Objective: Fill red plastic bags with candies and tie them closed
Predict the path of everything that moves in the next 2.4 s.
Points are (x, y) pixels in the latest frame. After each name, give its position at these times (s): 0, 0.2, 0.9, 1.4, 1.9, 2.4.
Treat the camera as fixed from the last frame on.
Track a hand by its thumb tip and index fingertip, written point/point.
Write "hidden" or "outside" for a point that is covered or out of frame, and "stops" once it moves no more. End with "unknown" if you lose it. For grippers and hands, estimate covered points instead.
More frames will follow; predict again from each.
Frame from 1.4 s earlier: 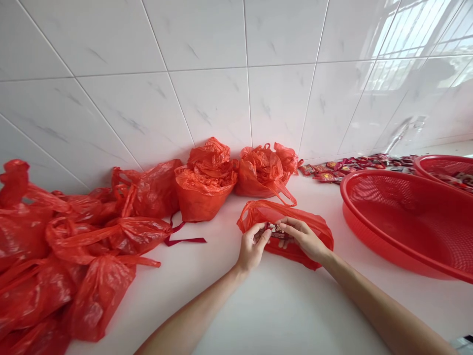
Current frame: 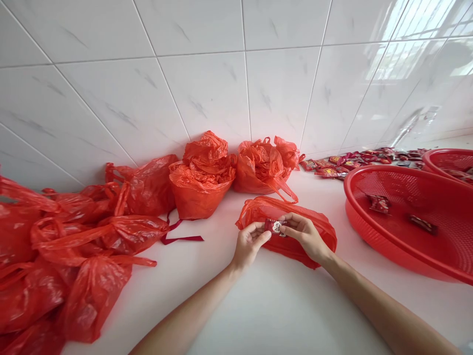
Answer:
red and white wrapped candy: (275, 227) (275, 227) (275, 224) (271, 233) (271, 236) (271, 237)
left hand: (273, 232)/(272, 227) (272, 230)/(271, 234) (273, 231)/(270, 235) (271, 230)/(270, 233) (273, 233)/(274, 235) (271, 232)/(272, 239)
right hand: (279, 228)/(279, 224) (279, 227)/(279, 223) (278, 227)/(278, 225) (276, 230)/(275, 233) stops

